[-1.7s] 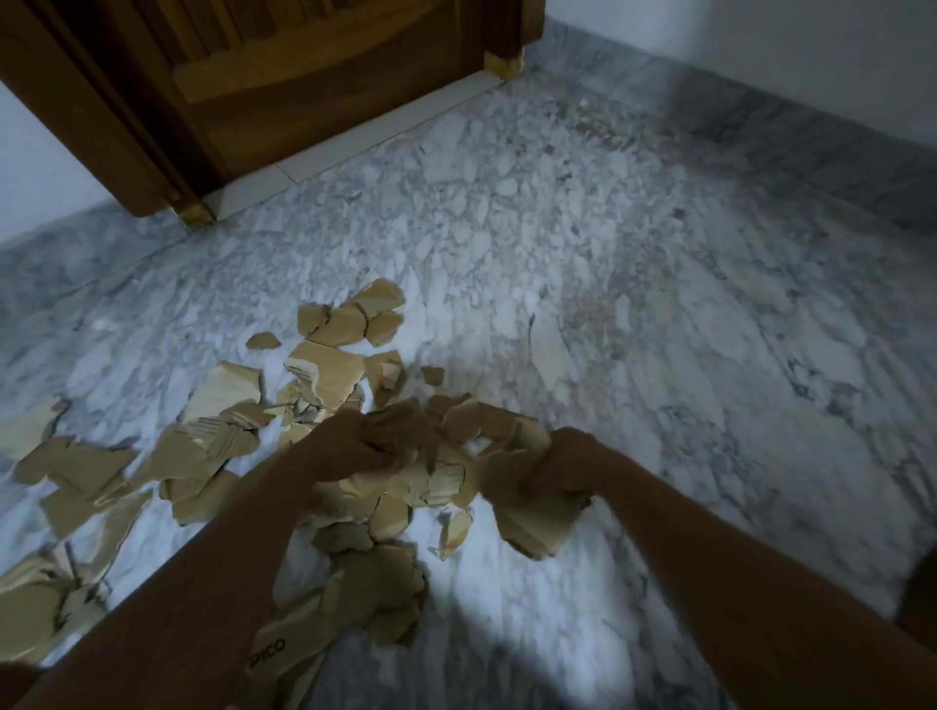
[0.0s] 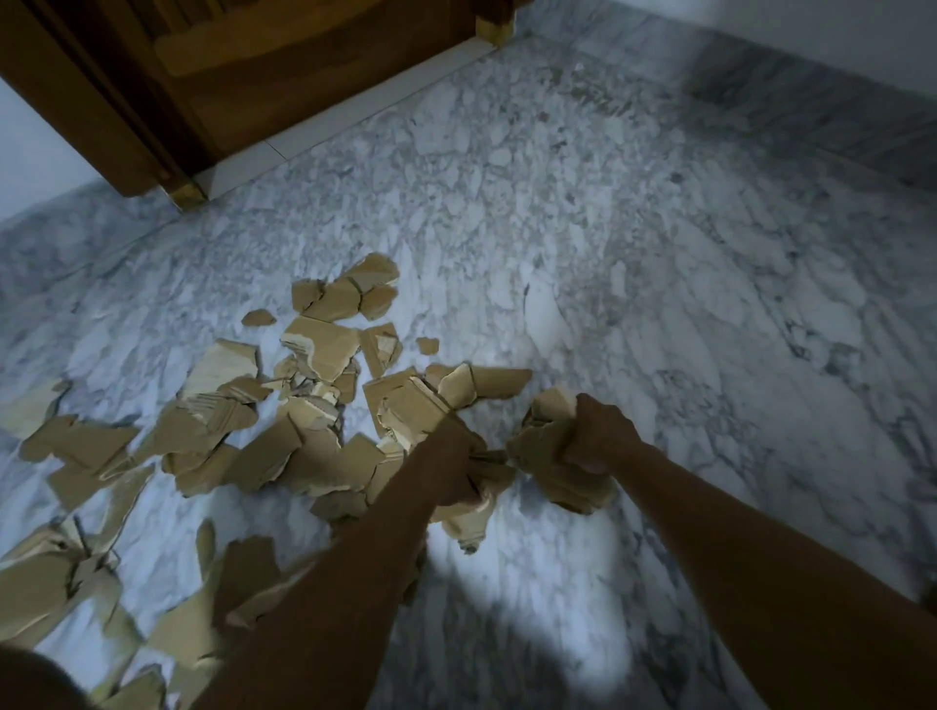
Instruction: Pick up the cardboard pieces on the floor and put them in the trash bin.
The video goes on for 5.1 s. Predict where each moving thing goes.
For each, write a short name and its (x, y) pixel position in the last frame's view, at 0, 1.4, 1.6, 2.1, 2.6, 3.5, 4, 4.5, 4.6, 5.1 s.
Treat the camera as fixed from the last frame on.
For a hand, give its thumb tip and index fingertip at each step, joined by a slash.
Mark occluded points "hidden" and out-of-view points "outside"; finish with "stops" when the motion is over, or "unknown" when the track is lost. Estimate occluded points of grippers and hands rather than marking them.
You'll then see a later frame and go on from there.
bunch of torn cardboard pieces: (556, 454) (559, 460) (552, 417) (459, 403) (526, 395) (561, 414) (560, 413) (557, 411) (555, 413) (674, 328)
bunch of torn cardboard pieces: (480, 476) (464, 461) (451, 420) (348, 397) (406, 374) (441, 387) (445, 405) (442, 392) (440, 383) (620, 276)
left hand: (478, 496)/(475, 468) (456, 474)/(461, 441) (451, 429)/(444, 388) (347, 399)/(331, 367) (393, 386)/(387, 367) (448, 384)/(433, 348) (449, 400)/(448, 382) (442, 389)/(431, 368) (435, 379)/(430, 370) (675, 231)/(682, 237)
right hand: (557, 451)/(575, 411) (551, 470)/(577, 424) (542, 423)/(563, 405) (444, 386)/(462, 362) (498, 387)/(508, 348) (554, 412)/(575, 363) (553, 409)/(575, 364) (557, 405)/(574, 361) (555, 406)/(573, 365) (685, 304)/(703, 296)

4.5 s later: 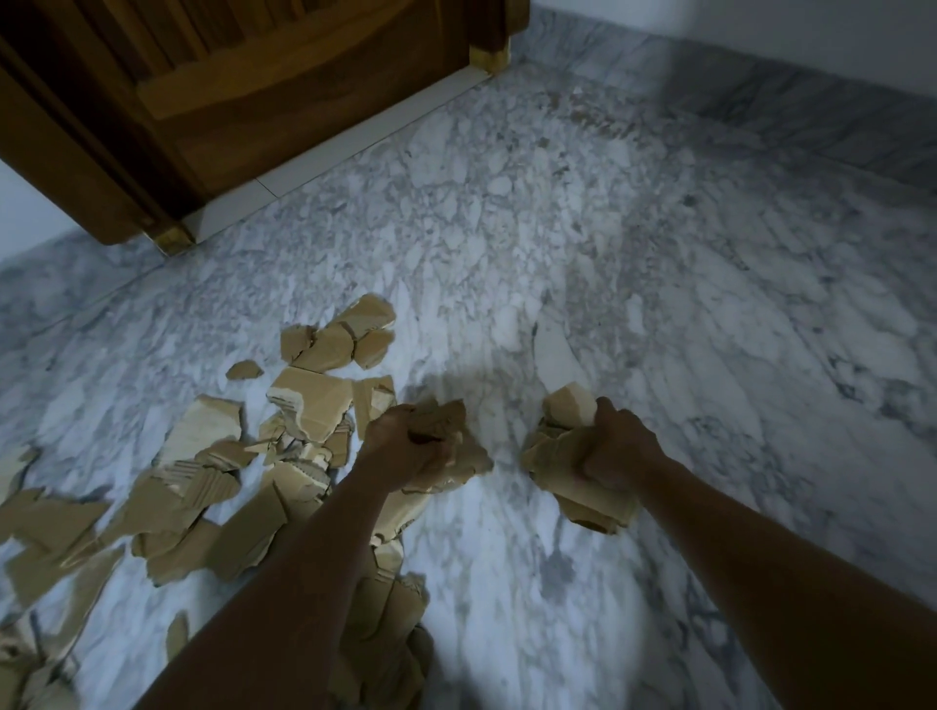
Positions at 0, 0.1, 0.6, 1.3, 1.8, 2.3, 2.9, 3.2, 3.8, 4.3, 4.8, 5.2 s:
bunch of torn cardboard pieces: (574, 461) (572, 463) (715, 384) hidden hidden hidden hidden hidden hidden hidden hidden hidden
bunch of torn cardboard pieces: (447, 444) (443, 435) (647, 324) hidden outside outside hidden hidden hidden hidden hidden hidden
bunch of brown cardboard scraps: hidden hidden hidden hidden hidden hidden (366, 493) (366, 493) (397, 472) (413, 447) (382, 345) (356, 336)
bunch of brown cardboard scraps: (373, 400) (373, 400) (373, 400) (373, 400) (373, 400) (373, 400) (373, 400) (373, 400) (377, 403) (371, 392) (296, 350) (327, 346)
left hand: (445, 450)/(433, 424) (437, 440)/(431, 429) (729, 287)/(736, 292) unknown
right hand: (576, 463)/(593, 411) (575, 466)/(593, 417) (753, 383)/(759, 356) unknown

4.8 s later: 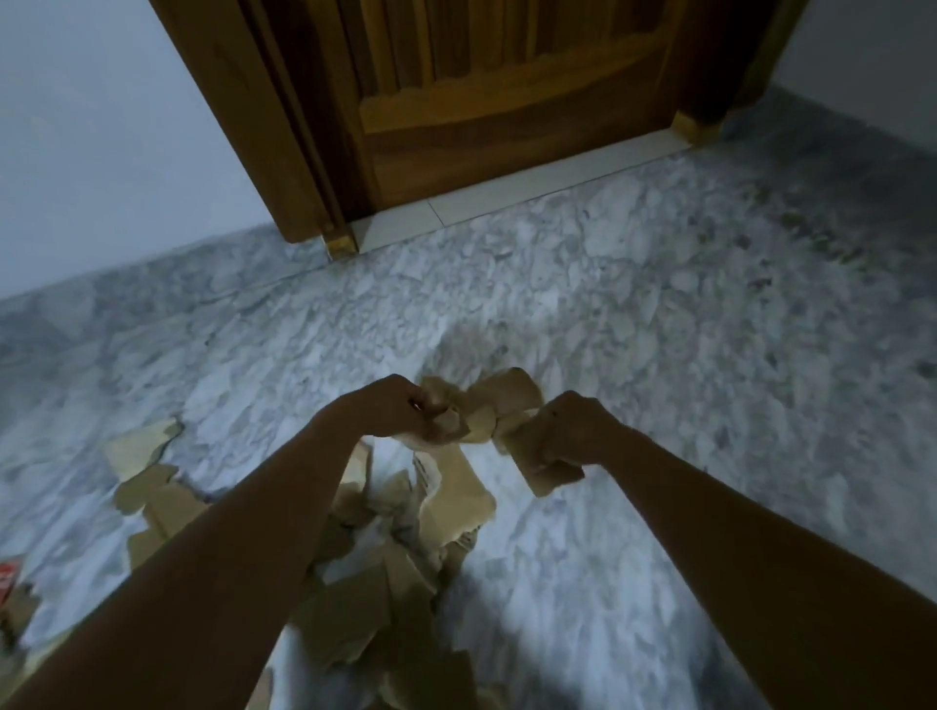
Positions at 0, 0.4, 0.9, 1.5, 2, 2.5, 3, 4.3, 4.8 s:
bunch of brown cardboard scraps: (539, 451) (500, 414) (507, 395) (490, 402) (431, 477) (457, 450) (526, 485) (437, 510) (522, 513)
bunch of brown cardboard scraps: (444, 419) (463, 407) (435, 384) (403, 398) (354, 474) (370, 503) (425, 497) (329, 533) (434, 508)
left hand: (446, 436)/(431, 431) (472, 414)/(452, 409) (425, 396)/(413, 394) (400, 405)/(384, 394) (346, 490)/(340, 479) (357, 519)/(332, 515) (407, 507)/(399, 481) (313, 552)/(305, 545) (411, 512)/(404, 499)
right hand: (540, 449)/(550, 430) (497, 451)/(522, 389) (503, 420)/(520, 377) (486, 428)/(506, 374) (422, 495)/(446, 450) (442, 461)/(472, 422) (511, 499)/(524, 462) (431, 524)/(434, 483) (509, 523)/(527, 487)

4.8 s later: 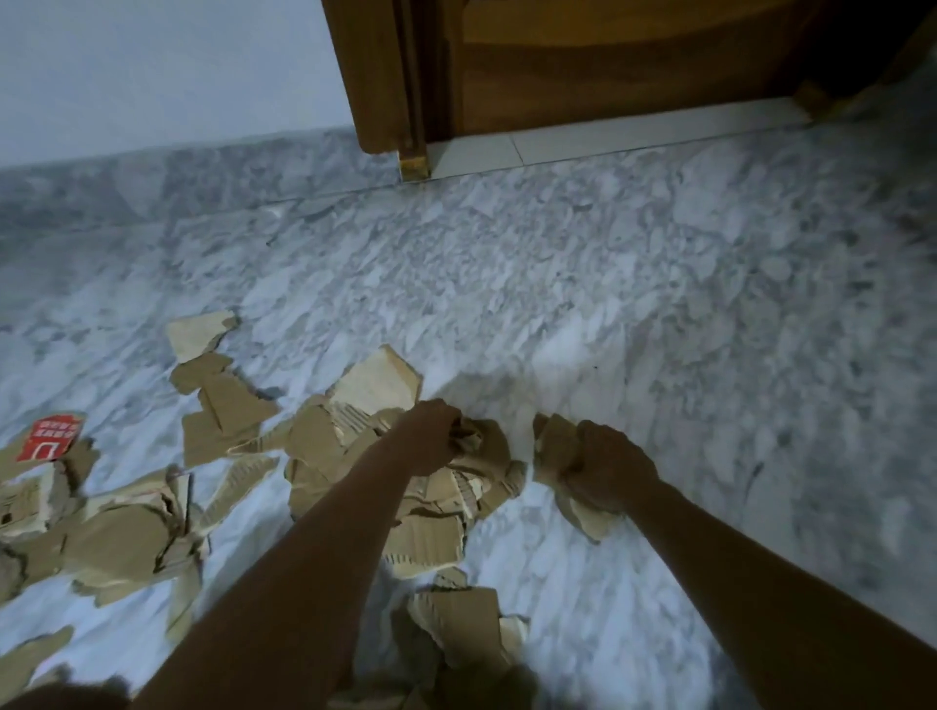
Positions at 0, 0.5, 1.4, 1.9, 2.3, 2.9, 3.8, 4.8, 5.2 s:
bunch of brown cardboard scraps: (568, 468) (535, 472) (503, 476) (478, 551) (589, 460) (565, 425) (602, 501) (537, 622) (468, 582)
bunch of brown cardboard scraps: (477, 447) (442, 465) (401, 412) (368, 449) (478, 457) (443, 422) (489, 481) (408, 553) (334, 618)
left hand: (457, 446)/(449, 432) (424, 488)/(410, 462) (399, 427)/(377, 391) (368, 464)/(365, 439) (468, 489)/(447, 458) (439, 444)/(439, 398) (470, 505)/(453, 483) (402, 611)/(383, 547) (310, 667)/(311, 644)
right hand: (554, 476)/(575, 445) (527, 487)/(531, 459) (499, 497)/(489, 444) (479, 575)/(463, 486) (583, 475)/(591, 438) (560, 446)/(575, 408) (586, 519)/(605, 477) (534, 646)/(542, 564) (457, 601)/(494, 519)

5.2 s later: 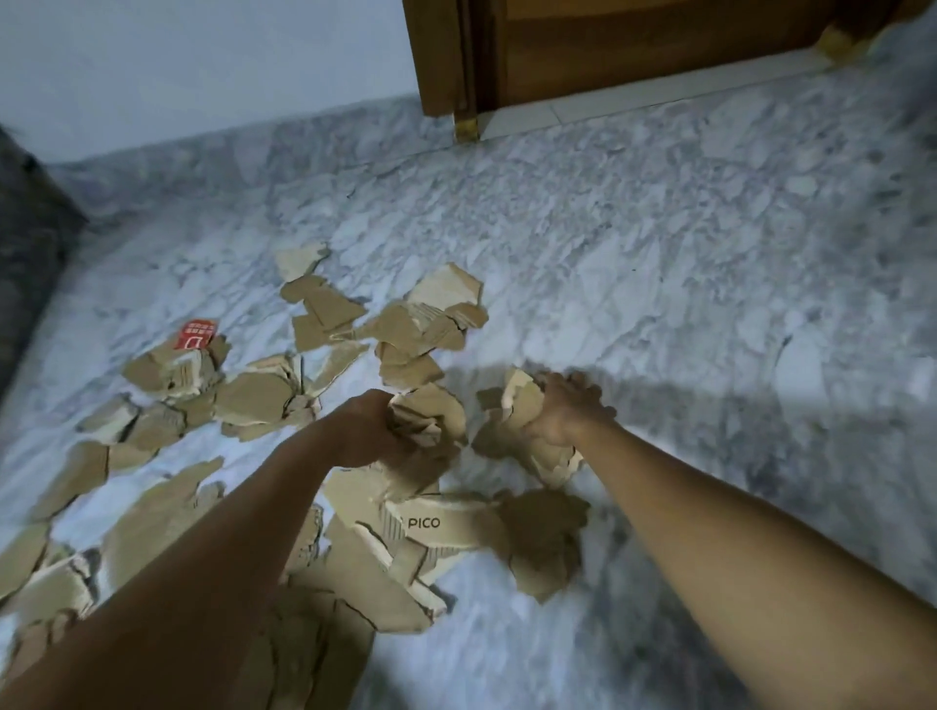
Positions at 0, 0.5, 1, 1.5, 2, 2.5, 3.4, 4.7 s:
bunch of brown cardboard scraps: (530, 425) (637, 413) (634, 463) (584, 533) (577, 528) (647, 500) (542, 531) outside
bunch of brown cardboard scraps: (427, 425) (494, 423) (528, 449) (535, 448) (538, 443) (532, 447) (481, 405) (892, 396)
left hand: (411, 459)/(411, 441) (469, 456)/(462, 435) (518, 471)/(518, 425) (527, 471)/(532, 437) (529, 459)/(526, 433) (504, 474)/(518, 431) (474, 420)/(466, 399) outside
right hand: (522, 433)/(549, 379) (613, 425)/(642, 388) (632, 462)/(652, 422) (573, 527)/(571, 489) (570, 536)/(585, 484) (630, 505)/(668, 479) (512, 551)/(539, 490) outside

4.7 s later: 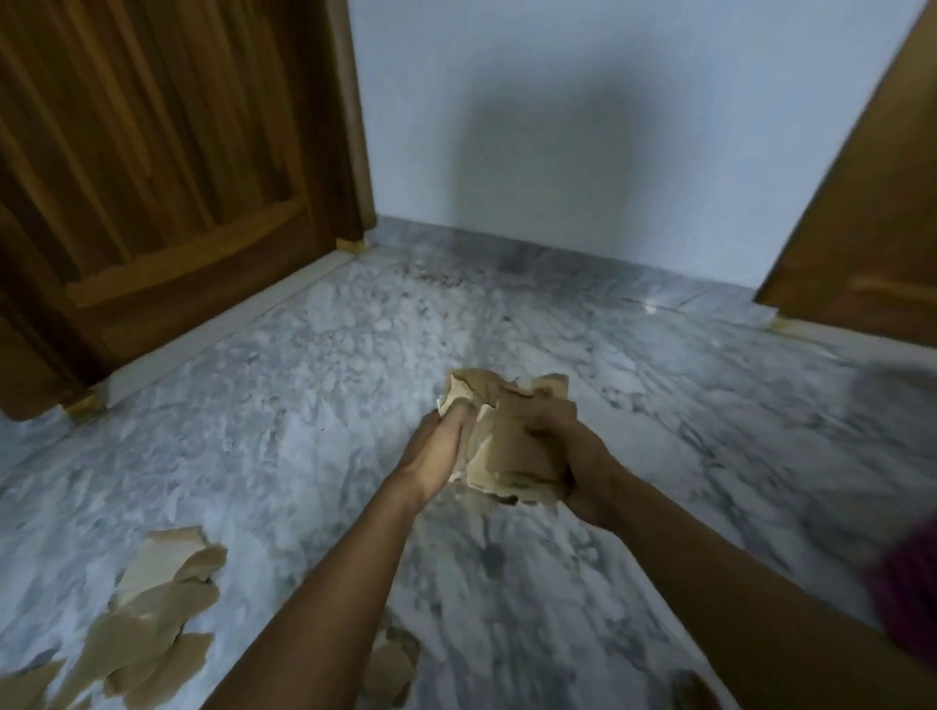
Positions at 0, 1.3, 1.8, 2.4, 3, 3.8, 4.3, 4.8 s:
bunch of brown cardboard scraps: (521, 439) outside outside hidden hidden hidden hidden hidden
bunch of brown cardboard scraps: (468, 417) outside outside hidden hidden hidden hidden hidden
left hand: (469, 410)/(478, 440) outside (784, 397)/(757, 392) unknown
right hand: (522, 417)/(505, 423) outside (841, 404)/(819, 400) outside outside outside outside outside

